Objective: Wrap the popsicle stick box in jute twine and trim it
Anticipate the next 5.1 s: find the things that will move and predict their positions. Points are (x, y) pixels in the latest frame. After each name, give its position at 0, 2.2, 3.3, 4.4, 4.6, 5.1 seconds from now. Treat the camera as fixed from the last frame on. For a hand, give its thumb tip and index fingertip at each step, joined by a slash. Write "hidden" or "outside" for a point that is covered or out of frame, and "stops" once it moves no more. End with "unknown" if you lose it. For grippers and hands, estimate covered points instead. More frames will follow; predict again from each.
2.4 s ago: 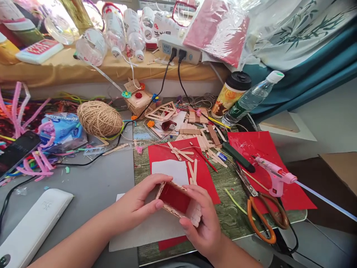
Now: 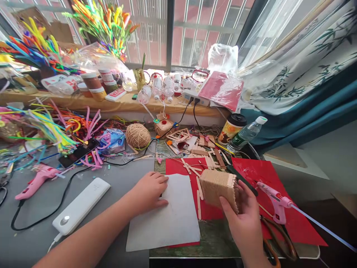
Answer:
twine-wrapped popsicle stick box: (220, 189) (225, 195) (183, 181) (190, 187) (192, 189) (181, 189)
white paper sheet: (163, 214) hidden (102, 191) stops
right hand: (223, 197)/(239, 183) (221, 210)/(235, 195) (183, 194)/(189, 179) (196, 201)/(201, 186) (191, 207)/(203, 190) (197, 207)/(193, 197)

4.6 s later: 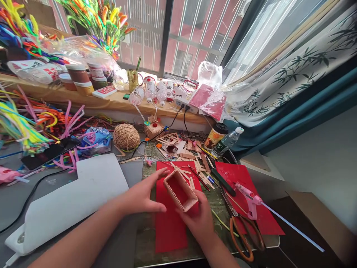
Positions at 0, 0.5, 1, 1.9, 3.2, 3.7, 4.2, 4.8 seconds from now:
twine-wrapped popsicle stick box: (181, 191) (170, 191) (173, 189) (177, 190) (175, 197) (174, 194) (172, 200) (171, 194)
left hand: (165, 211)/(167, 170) (170, 212)/(168, 173) (168, 208)/(168, 168) (174, 210)/(174, 174) (171, 191)/(172, 179) (170, 186)/(171, 178) (166, 182)/(170, 184) (164, 194)/(168, 178)
right hand: (179, 209)/(191, 191) (185, 208)/(182, 199) (188, 204)/(188, 188) (188, 189)/(187, 176) (189, 193)/(189, 176) (186, 189)/(186, 177) (188, 190)/(180, 183) (193, 196)/(188, 182)

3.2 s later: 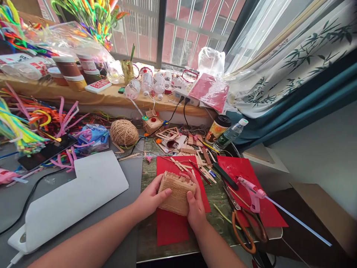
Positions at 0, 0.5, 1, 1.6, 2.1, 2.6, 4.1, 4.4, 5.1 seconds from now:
twine-wrapped popsicle stick box: (176, 194) (175, 191) (173, 196) (171, 190) (173, 189) (173, 189) (169, 183) stops
piece of jute twine: hidden hidden hidden hidden hidden (204, 160) (222, 182) (198, 178) (161, 171)
left hand: (171, 189)/(172, 176) (170, 183)/(171, 175) (166, 180)/(170, 181) (163, 192)/(168, 175) (147, 170)/(147, 176) (144, 162)/(149, 164) (164, 186)/(163, 171) (165, 183)/(162, 170) (163, 182)/(161, 164)
right hand: (190, 190)/(190, 173) (186, 186)/(187, 173) (189, 187)/(181, 180) (194, 193)/(188, 179) (208, 174)/(205, 168) (200, 160)/(202, 162) (241, 182)/(241, 181) unknown

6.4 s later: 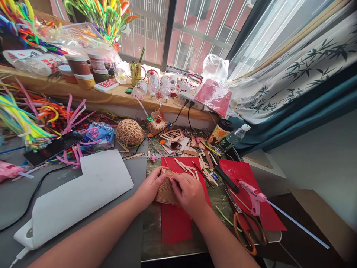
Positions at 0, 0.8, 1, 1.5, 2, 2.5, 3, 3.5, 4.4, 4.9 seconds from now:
twine-wrapped popsicle stick box: (169, 188) (169, 185) (170, 187) (169, 186) (168, 197) (180, 207) (177, 196) (176, 194) (179, 197) (179, 197)
piece of jute twine: (169, 173) (175, 174) (176, 175) (177, 175) (184, 176) (180, 174) (188, 179) (184, 182) (188, 190) (187, 190)
left hand: (166, 172)/(169, 172) (160, 167)/(165, 166) (160, 168)/(165, 167) (159, 167)/(165, 167) (155, 176)/(167, 169) (172, 230)/(192, 214) (179, 217)/(187, 215) (180, 212)/(189, 201) (182, 213)/(187, 202) (181, 213)/(186, 203)
right hand: (173, 181)/(170, 182) (190, 180)/(188, 182) (191, 181)/(190, 184) (192, 182)/(190, 184) (191, 191)/(190, 194) (186, 187)/(189, 192) (193, 203)/(186, 203) (191, 214)/(185, 215) (189, 227)/(185, 226) (187, 226)/(185, 228)

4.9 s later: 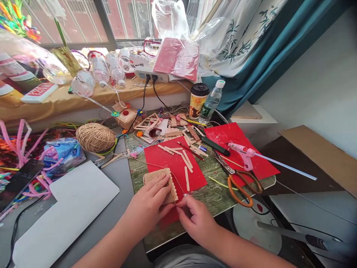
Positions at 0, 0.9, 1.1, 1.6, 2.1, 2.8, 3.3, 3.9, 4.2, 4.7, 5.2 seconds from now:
twine-wrapped popsicle stick box: (161, 188) (156, 181) (152, 176) (152, 171) (151, 170) (152, 170) (153, 169) (150, 164) (147, 175) (148, 175) (150, 174)
piece of jute twine: (172, 176) (172, 167) (169, 162) (168, 159) (164, 164) (164, 170) (166, 168) (161, 171) (156, 165) (158, 162) (160, 161)
left hand: (169, 200)/(172, 189) (156, 191)/(163, 169) (155, 186)/(160, 168) (156, 183)/(156, 171) (159, 178)/(153, 170) (158, 176)/(152, 171) (158, 176)/(153, 170) (154, 168)/(151, 161) (135, 159)/(145, 161) (135, 161)/(145, 161) (138, 162)/(147, 161)
right hand: (179, 209)/(177, 212) (175, 194)/(166, 185) (170, 183)/(161, 176) (163, 179)/(160, 173) (164, 181)/(160, 174) (166, 180)/(164, 180) (166, 177)/(164, 178) (167, 176)/(164, 176) (166, 169)/(165, 169) (167, 166)/(167, 167) (171, 163)/(171, 164)

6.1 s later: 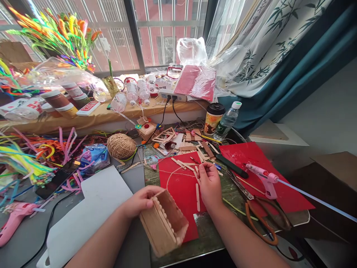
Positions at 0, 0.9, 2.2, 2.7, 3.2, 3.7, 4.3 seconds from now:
twine-wrapped popsicle stick box: (163, 222) (168, 195) (170, 197) (172, 193) (201, 168) (201, 165) (170, 189)
piece of jute twine: hidden (174, 170) (167, 166) (167, 166) (174, 182) (165, 168) (164, 167)
left hand: (153, 203)/(165, 200) (162, 185)/(168, 180) (169, 224)/(162, 183) (172, 222)/(163, 183) (166, 191)/(166, 178) (149, 175)/(152, 173) (169, 204)/(166, 180)

